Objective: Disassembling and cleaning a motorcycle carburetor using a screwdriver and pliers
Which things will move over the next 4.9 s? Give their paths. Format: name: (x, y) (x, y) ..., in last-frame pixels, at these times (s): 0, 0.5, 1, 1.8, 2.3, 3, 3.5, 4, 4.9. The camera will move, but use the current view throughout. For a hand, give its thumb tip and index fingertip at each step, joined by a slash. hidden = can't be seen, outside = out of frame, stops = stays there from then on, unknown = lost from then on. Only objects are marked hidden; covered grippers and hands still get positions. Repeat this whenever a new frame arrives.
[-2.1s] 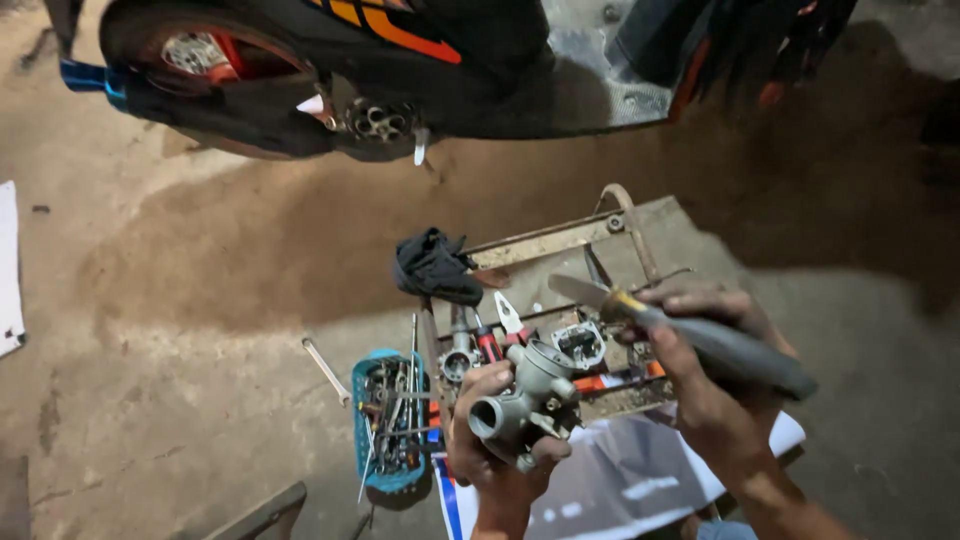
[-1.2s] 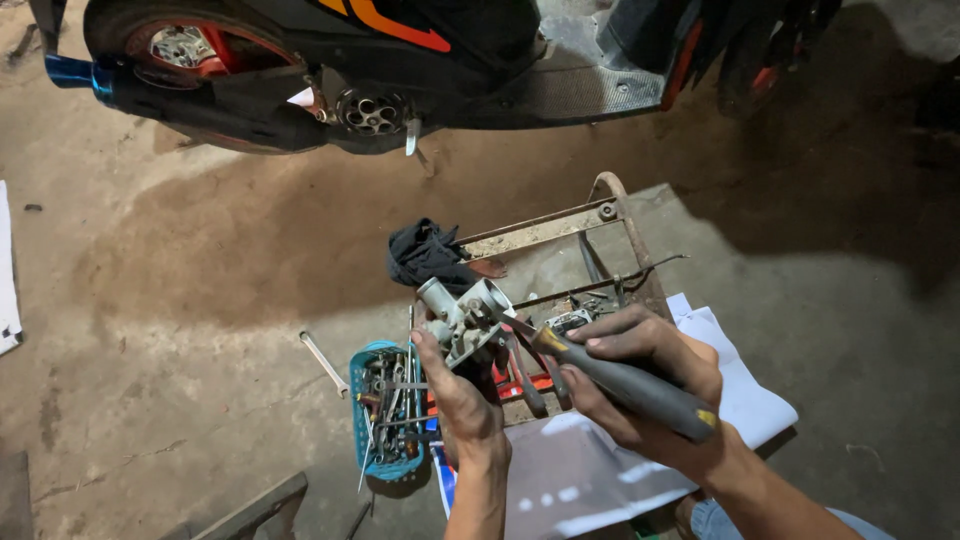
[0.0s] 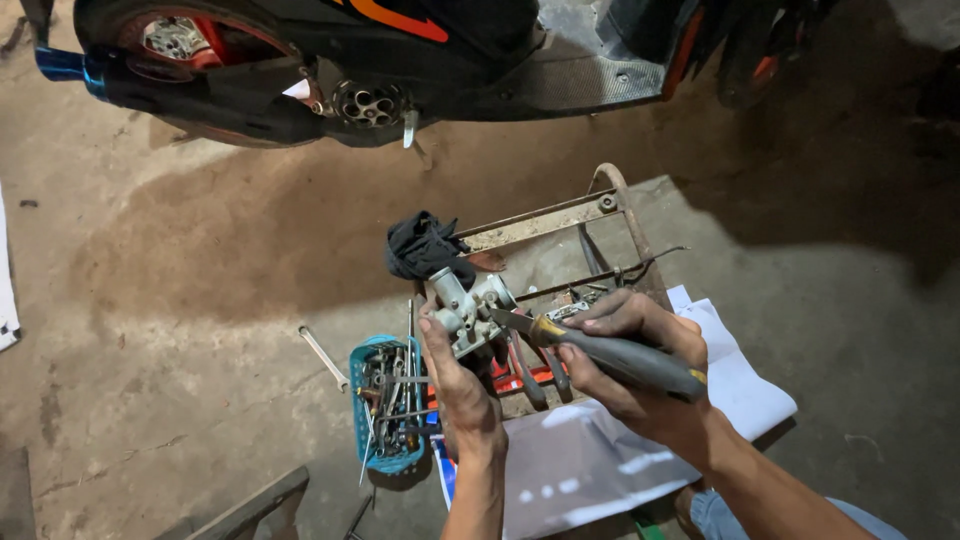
gray metal carburetor body: (470, 310) (470, 312) (471, 311) (469, 311) (470, 312) (466, 311) (460, 315) (479, 312) (476, 332)
knife with gray and yellow handle: (597, 349) (598, 345) (616, 362) (614, 357) (577, 388) (595, 372) (616, 357) (588, 350) (609, 343)
left hand: (425, 334)/(441, 302) (426, 331)/(443, 297) (421, 322)/(454, 289) (424, 326)/(451, 287) (428, 323)/(456, 291) (417, 335)/(433, 294) (409, 320)/(466, 302) (446, 322)/(486, 300) (435, 327)/(452, 320)
right hand: (570, 361)/(594, 344) (573, 354)/(596, 337) (578, 380)/(598, 351) (578, 371)/(605, 345) (557, 391)/(574, 364) (564, 384)/(584, 355) (584, 360)/(611, 338) (557, 359)/(576, 334) (578, 368)/(588, 329)

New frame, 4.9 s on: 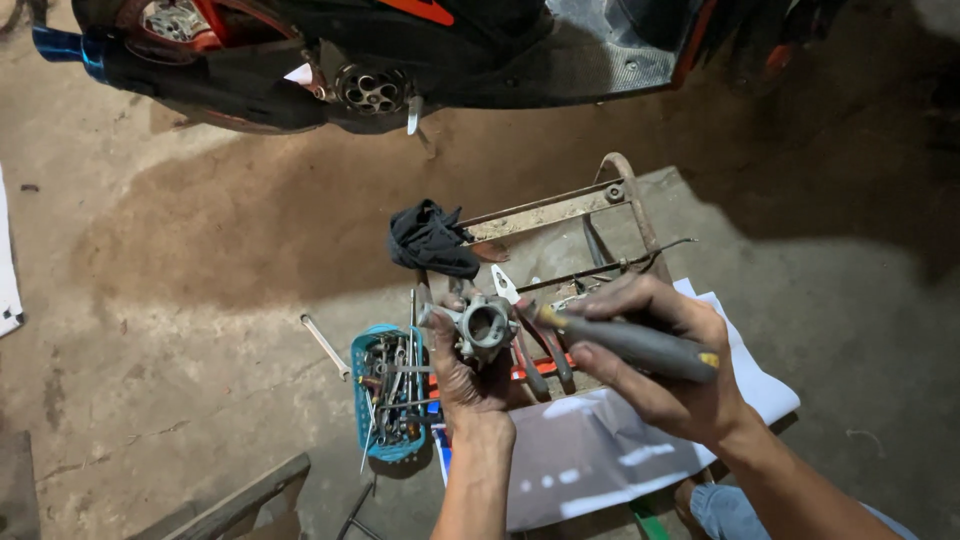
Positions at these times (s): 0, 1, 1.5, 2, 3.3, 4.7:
gray metal carburetor body: (478, 324) (489, 321) (481, 287) (481, 292) (462, 304) (467, 295)
knife with gray and yellow handle: (615, 337) (641, 344) (612, 310) (639, 320) (580, 357) (572, 341)
left hand: (436, 319)/(454, 311) (444, 305)/(483, 294) (493, 311)/(459, 271) (524, 317)/(473, 281) (496, 330)/(444, 293) (503, 323)/(461, 284)
right hand: (582, 363)/(593, 323) (621, 383)/(609, 337) (591, 335)/(593, 282) (623, 340)/(628, 300) (567, 388)/(567, 346) (559, 370)/(560, 327)

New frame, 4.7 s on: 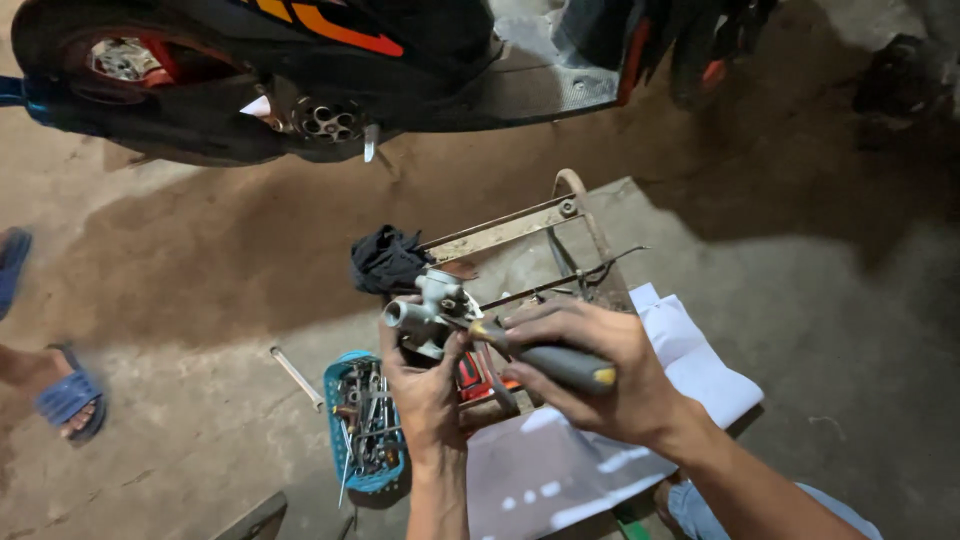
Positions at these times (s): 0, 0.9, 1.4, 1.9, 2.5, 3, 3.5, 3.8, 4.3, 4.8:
gray metal carburetor body: (430, 314) (418, 312) (423, 308) (429, 309) (440, 303) (447, 304) (455, 314) (460, 315) (459, 318) (442, 315)
knife with gray and yellow handle: (528, 351) (542, 333) (569, 329) (532, 371) (548, 340) (582, 307) (581, 308) (575, 321) (568, 315) (585, 318)
left hand: (468, 339)/(424, 303) (377, 323)/(408, 301) (395, 336)/(404, 291) (417, 328)/(419, 328) (428, 321)/(421, 285) (420, 336)/(430, 290) (453, 358)/(445, 295) (456, 353)/(448, 295) (443, 349)/(447, 298) (412, 337)/(426, 304)
right hand: (518, 381)/(515, 339) (517, 360)/(519, 317) (560, 348)/(560, 307) (512, 388)/(524, 352) (527, 363)/(535, 318) (577, 344)/(580, 281) (573, 333)/(586, 289) (560, 343)/(574, 307) (558, 329)/(574, 307) (574, 348)/(591, 302)

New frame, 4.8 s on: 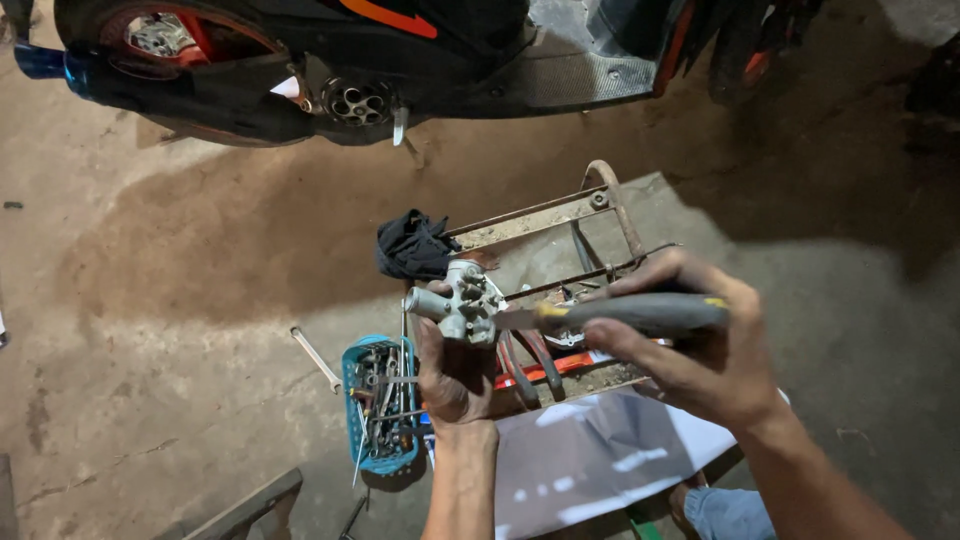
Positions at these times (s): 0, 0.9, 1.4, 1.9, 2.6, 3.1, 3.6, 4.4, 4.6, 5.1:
gray metal carburetor body: (461, 305) (467, 307) (468, 313) (438, 318) (482, 309) (478, 309) (466, 303) (523, 335) (523, 352) (497, 357)
knife with gray and yellow handle: (609, 315) (606, 327) (638, 311) (610, 300) (594, 284) (594, 308) (668, 255) (713, 313) (723, 317) (661, 323)
left hand: (429, 325)/(444, 292) (446, 324)/(451, 290) (414, 335)/(459, 273) (376, 335)/(440, 280) (466, 338)/(454, 269) (442, 308)/(454, 284) (497, 310)/(438, 276) (566, 385)/(502, 305) (526, 355)/(526, 311) (439, 337)/(482, 303)
right hand: (596, 345)/(617, 298) (599, 366)/(605, 319) (630, 341)/(645, 293) (601, 315)/(616, 286) (607, 315)/(612, 264) (588, 334)/(600, 290) (679, 280)/(686, 240) (715, 359)/(734, 292) (728, 358)/(753, 290) (685, 366)/(719, 255)

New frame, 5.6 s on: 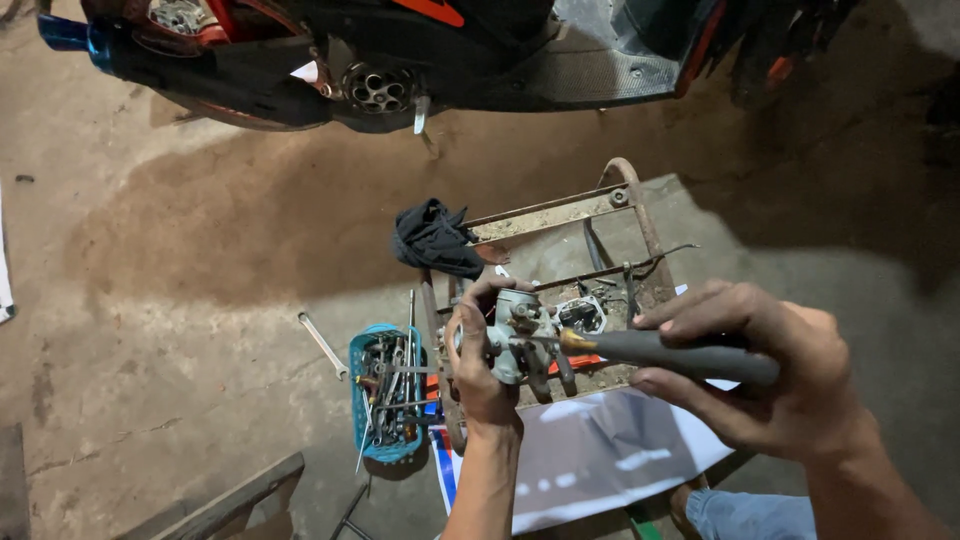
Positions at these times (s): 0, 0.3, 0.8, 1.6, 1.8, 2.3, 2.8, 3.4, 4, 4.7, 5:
gray metal carburetor body: (510, 339) (513, 339) (523, 343) (514, 344) (512, 343) (496, 341) (511, 351) (506, 346) (492, 341) stops
knife with gray and yellow handle: (645, 349) (638, 353) (649, 342) (640, 368) (637, 353) (675, 325) (650, 352) (663, 351) (652, 355) (636, 315) (629, 331)
left hand: (465, 305)/(512, 283) (467, 308)/(514, 285) (488, 319)/(531, 294) (468, 332)/(517, 295) (475, 334)/(520, 297) (433, 327)/(486, 291) (459, 334)/(514, 303) (448, 335)/(501, 296) (469, 361)/(468, 320) (481, 350)/(462, 329) (488, 341)/(467, 323)
right hand: (645, 393)/(678, 337) (635, 394)/(664, 341) (646, 386)/(669, 328) (643, 406)/(665, 357) (628, 386)/(649, 340) (677, 357)/(716, 305) (642, 386)/(669, 337) (649, 393)/(679, 337) (641, 379)/(689, 342) (638, 330)/(681, 305) (629, 342)/(670, 328)

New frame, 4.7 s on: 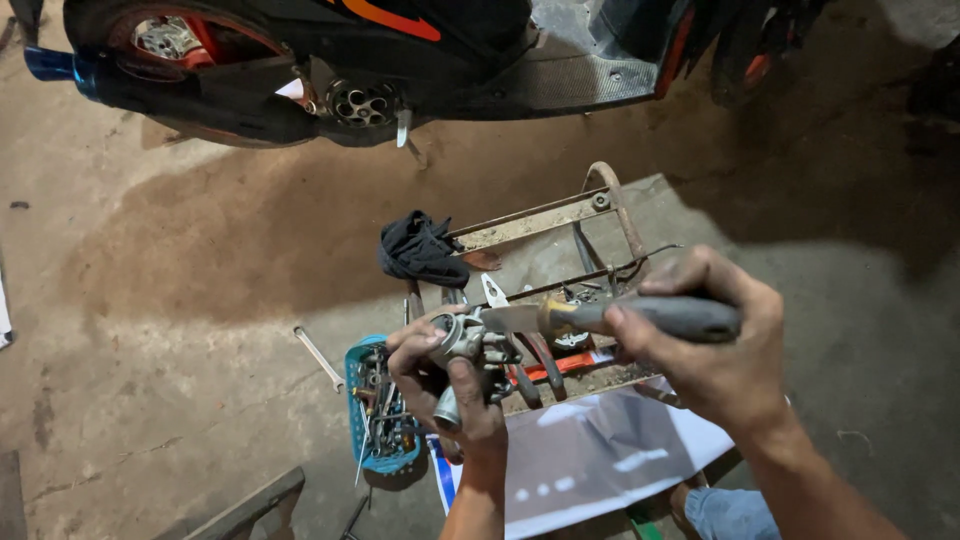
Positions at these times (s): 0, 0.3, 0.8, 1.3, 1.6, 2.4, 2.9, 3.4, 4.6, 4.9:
knife with gray and yellow handle: (612, 318) (605, 334) (586, 346) (608, 354) (602, 358) (606, 308) (630, 348) (635, 353) (602, 353) (573, 374)
left hand: (461, 359)/(443, 339) (468, 350)/(447, 333) (464, 349)/(444, 327) (461, 346)/(442, 326) (473, 345)/(455, 328) (471, 350)/(448, 335) (463, 340)/(460, 316) (467, 338)/(480, 317) (450, 337)/(440, 307) (465, 337)/(445, 317)
right hand: (615, 332)/(655, 306) (606, 345)/(645, 329) (596, 386)/(633, 359) (597, 381)/(639, 349) (590, 386)/(628, 352) (622, 301)/(653, 299) (636, 396)/(655, 350) (683, 394)/(658, 353) (605, 371)/(611, 337) (581, 393)/(591, 365)

